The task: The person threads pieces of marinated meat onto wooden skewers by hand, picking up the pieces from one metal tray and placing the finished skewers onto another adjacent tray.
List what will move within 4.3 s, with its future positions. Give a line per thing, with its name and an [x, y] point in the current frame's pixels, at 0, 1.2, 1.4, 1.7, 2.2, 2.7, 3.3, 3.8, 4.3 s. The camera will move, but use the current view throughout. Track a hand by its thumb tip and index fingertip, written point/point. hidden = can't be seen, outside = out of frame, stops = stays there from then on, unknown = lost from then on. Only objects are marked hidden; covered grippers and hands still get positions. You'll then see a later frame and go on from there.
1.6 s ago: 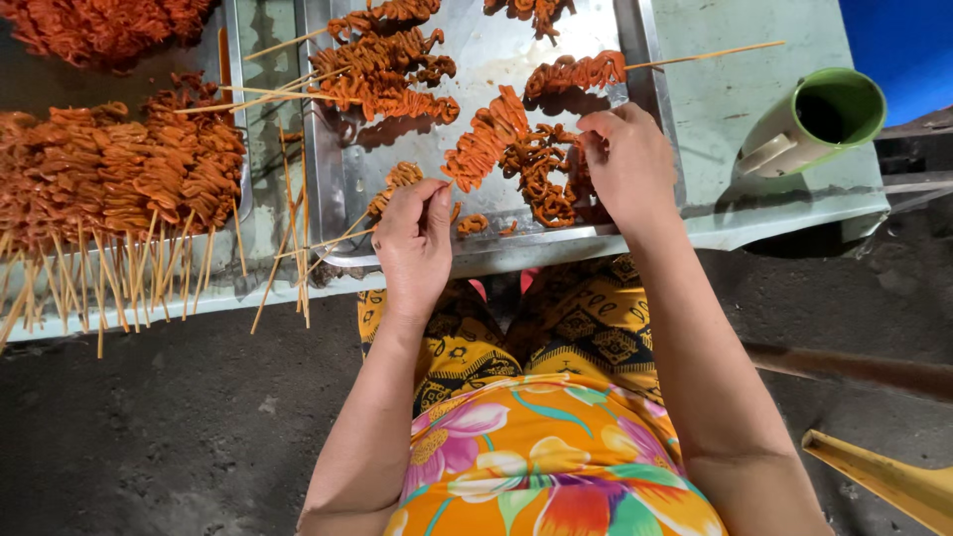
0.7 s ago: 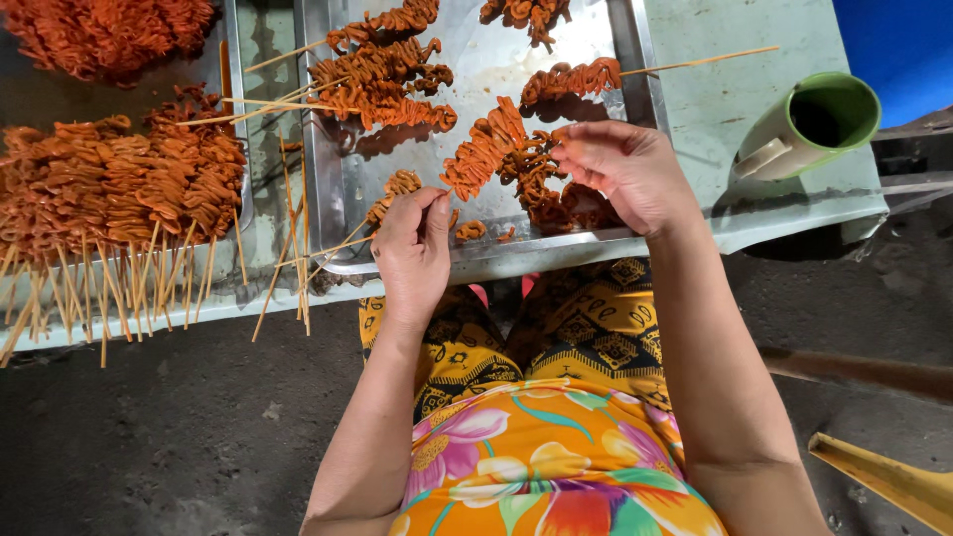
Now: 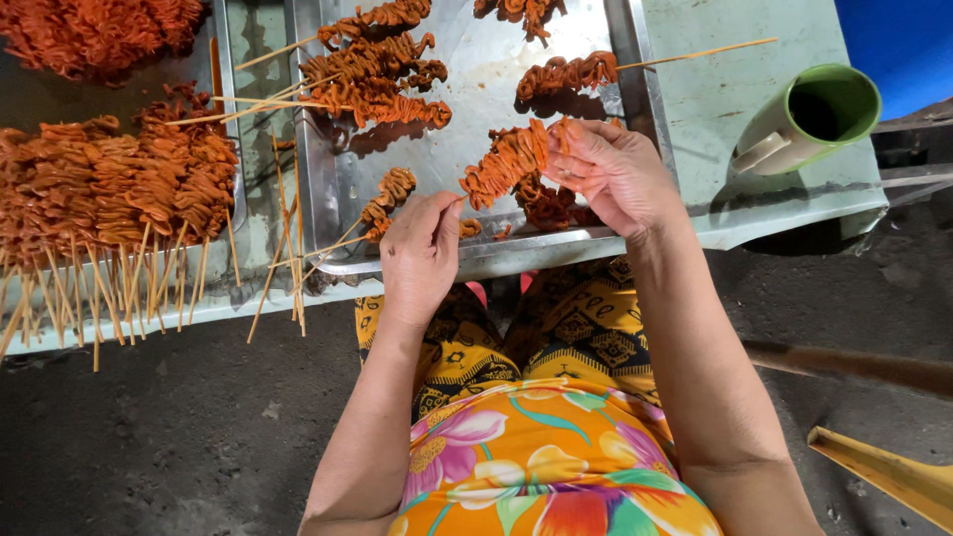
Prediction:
thick skewer of orange meat: [506, 162] [509, 167] [504, 165] [504, 170] [505, 183] outside hidden hidden hidden
left hand: [457, 203]/[453, 201] [457, 205]/[454, 200] [458, 206]/[453, 201] [459, 205]/[454, 201] [447, 230]/[445, 222] [10, 289]/[38, 299] [178, 266]/[177, 269] [622, 174]/[613, 161] [781, 160]/[758, 171]
right hand: [577, 130]/[568, 128] [549, 142]/[548, 134] [551, 143]/[549, 125] [535, 158]/[535, 134] [569, 164]/[586, 122] [520, 188]/[524, 173] [505, 193]/[512, 179] [517, 191]/[524, 170] [506, 192]/[520, 181]

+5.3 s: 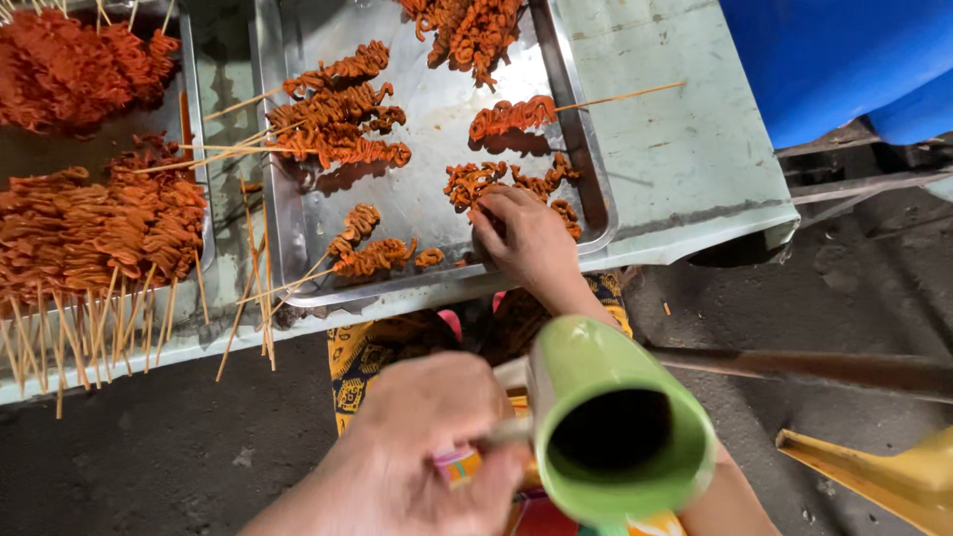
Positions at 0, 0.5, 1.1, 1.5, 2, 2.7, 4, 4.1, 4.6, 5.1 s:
green and white mug: [614, 420] [649, 478] [667, 461] [672, 455] [696, 458] [704, 138] [686, 148] stops
partly filled skewer of orange meat: [374, 258] [374, 258] [374, 258] [374, 258] [374, 258] [374, 258] [374, 258] [364, 262] [455, 166] [477, 175]
left hand: [513, 450]/[465, 458] outside outside/[493, 530] [489, 535]/[492, 526] [532, 507]/[533, 509] [678, 164]/[670, 191] [299, 293]/[303, 293] [301, 284]/[301, 288] [392, 214]/[389, 206] [418, 219]/[414, 206]
right hand: [473, 216]/[482, 204] [474, 217]/[483, 206] [474, 217]/[483, 206] [475, 217]/[484, 206] [473, 214]/[482, 202] [463, 212]/[472, 202] [456, 217]/[464, 205] [457, 218]/[465, 206] [458, 214]/[461, 186] [463, 190]/[459, 178]

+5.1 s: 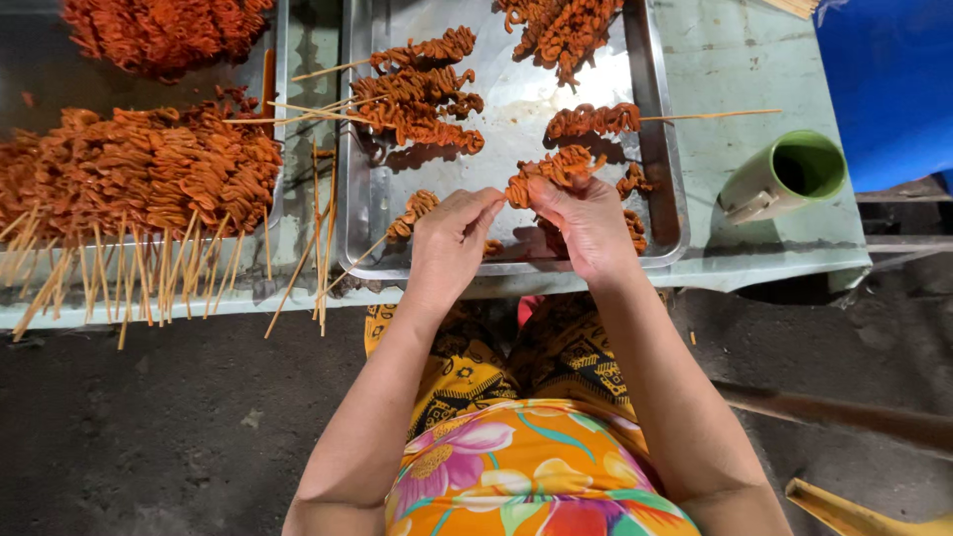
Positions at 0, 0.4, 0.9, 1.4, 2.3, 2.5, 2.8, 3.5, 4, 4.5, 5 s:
partly filled skewer of orange meat: [551, 173] [553, 171] [544, 179] [543, 176] [540, 175] [541, 177] [542, 179] [537, 184] [525, 177] [467, 142] [501, 178]
left hand: [498, 206]/[497, 193] [498, 207]/[495, 194] [498, 209]/[494, 199] [496, 207]/[493, 196] [499, 206]/[494, 197] [500, 206]/[494, 197] [498, 208]/[494, 198] [493, 210]/[489, 199] [481, 207]/[476, 199] [441, 196]/[441, 190] [458, 211]/[457, 207]
right hand: [542, 185]/[538, 172] [548, 179]/[541, 161] [564, 169]/[558, 152] [599, 155]/[565, 141] [593, 159]/[580, 135] [593, 157]/[593, 142] [595, 156]/[593, 149] [589, 160]/[584, 152] [584, 169]/[581, 154] [616, 186]/[616, 175] [582, 204]/[588, 194]

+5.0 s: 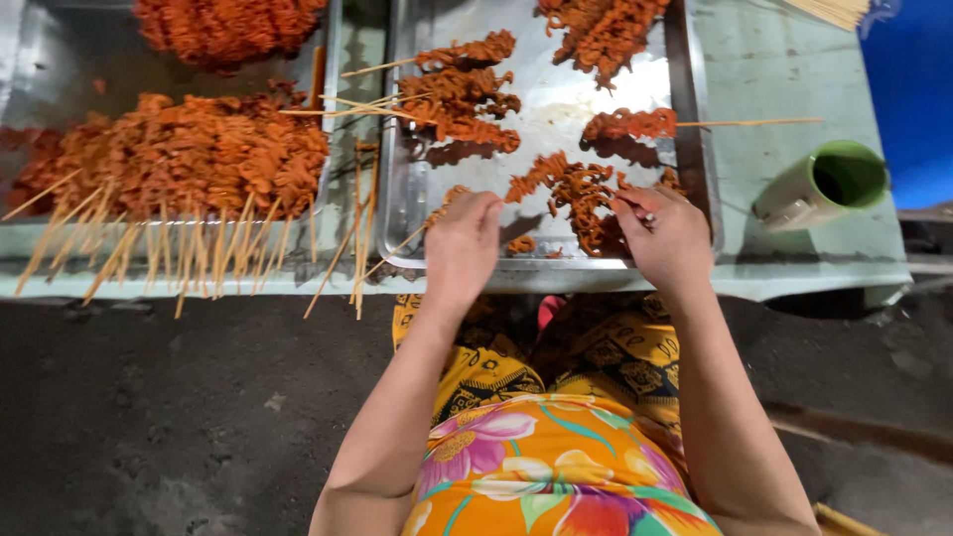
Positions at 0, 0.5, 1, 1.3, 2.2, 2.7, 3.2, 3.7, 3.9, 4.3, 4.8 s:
partly filled skewer of orange meat: [538, 176] [515, 203] stops
meat skewer with a small separate bit: [476, 132] [476, 132] [476, 132] [475, 117] [475, 154] [482, 159] stops
skewer of coiled orange meat: hidden hidden hidden hidden [444, 112] [444, 112] [447, 144] [456, 122] [460, 121] [450, 96] [466, 68]
left hand: [495, 204]/[494, 200] [470, 227]/[471, 229] [384, 113]/[393, 106] [398, 123]/[399, 121] [389, 162]/[391, 166] [382, 120]/[393, 104] [385, 148]/[402, 133] [409, 125]/[406, 117] [408, 129]/[412, 118] [414, 119]/[411, 113] [420, 92]/[416, 78]

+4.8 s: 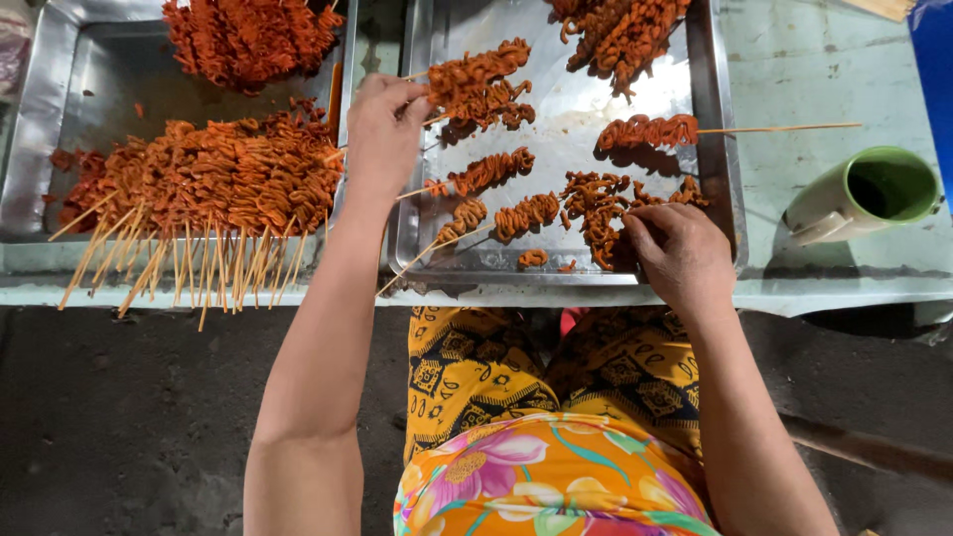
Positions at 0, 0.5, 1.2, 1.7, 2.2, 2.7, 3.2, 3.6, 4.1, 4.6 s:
meat skewer with a small separate bit: [491, 171] hidden hidden [492, 158] [494, 142] stops
skewer of coiled orange meat: [469, 79] [586, 150] [487, 174] [463, 161] [469, 147] [480, 173] stops
wooden skewer with loosely coiled meat: [469, 97] [469, 97] [469, 97] [469, 97] [469, 97] [469, 97] [479, 103] [502, 103] [605, 193] [597, 210]
left hand: [425, 104]/[420, 92] [535, 184]/[529, 176] [439, 210]/[436, 210] [428, 170]/[426, 171] [428, 159]/[434, 155] [429, 140]/[427, 140] [442, 115]/[442, 115] [467, 118]/[461, 116] [556, 219]/[555, 211] [562, 257]/[556, 247]
right hand: [629, 218]/[637, 212] [606, 221]/[603, 208] [587, 239]/[590, 229] [590, 242]/[593, 230] [591, 242]/[594, 230] [593, 241]/[596, 231] [593, 242]/[596, 231] [591, 243]/[593, 231] [590, 227]/[594, 189] [569, 236]/[567, 199]

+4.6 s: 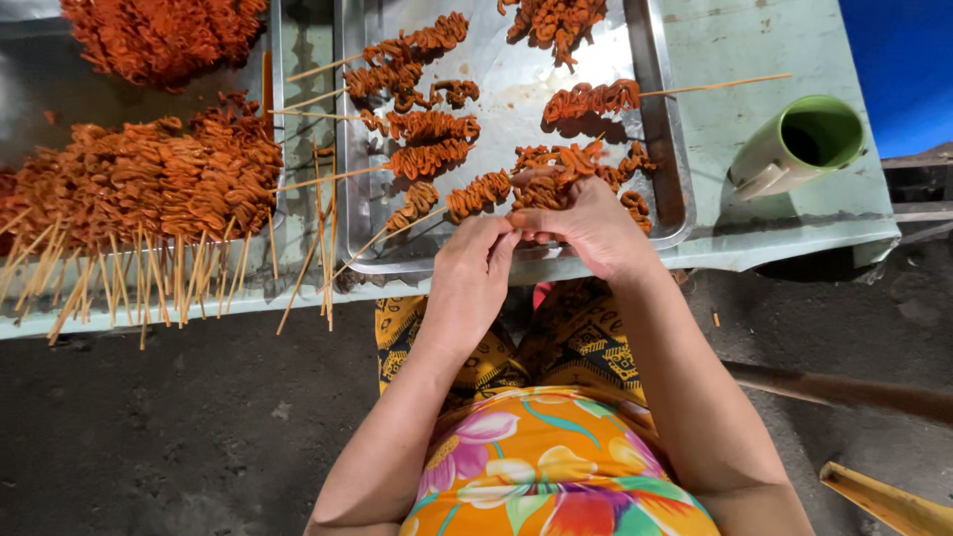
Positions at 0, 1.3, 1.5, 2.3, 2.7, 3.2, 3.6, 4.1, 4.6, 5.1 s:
partly filled skewer of orange meat: [478, 194] [478, 194] [478, 194] [478, 194] [478, 194] [478, 194] [478, 194] [480, 191] [479, 199] [476, 216]
wooden skewer with loosely coiled meat: [548, 186] [416, 264] [381, 276] [305, 267] hidden hidden hidden hidden hidden hidden
clump of coiled orange meat: hidden [573, 168] [577, 175] [600, 177] [596, 184] [592, 183] hidden hidden hidden hidden
small curled piece of orange meat: [491, 241] [491, 241] [491, 241] [491, 241] [491, 241] [491, 241] [491, 241] [491, 241] [551, 182] [569, 188]
left hand: [514, 236]/[507, 227] [398, 315]/[406, 312] [384, 306]/[395, 299] [319, 311]/[304, 303] [308, 285]/[287, 253] [321, 285]/[322, 260] [441, 225]/[437, 216] [439, 210]/[435, 210] [439, 242]/[433, 233] [435, 256]/[429, 247]
right hand: [520, 214]/[517, 178] [553, 191]/[554, 174] [557, 191]/[576, 193] [604, 182]/[607, 151] [606, 179]/[610, 158] [599, 180]/[602, 160] [551, 209]/[557, 193] [505, 238]/[508, 227] [574, 186]/[565, 164] [571, 181]/[566, 163]

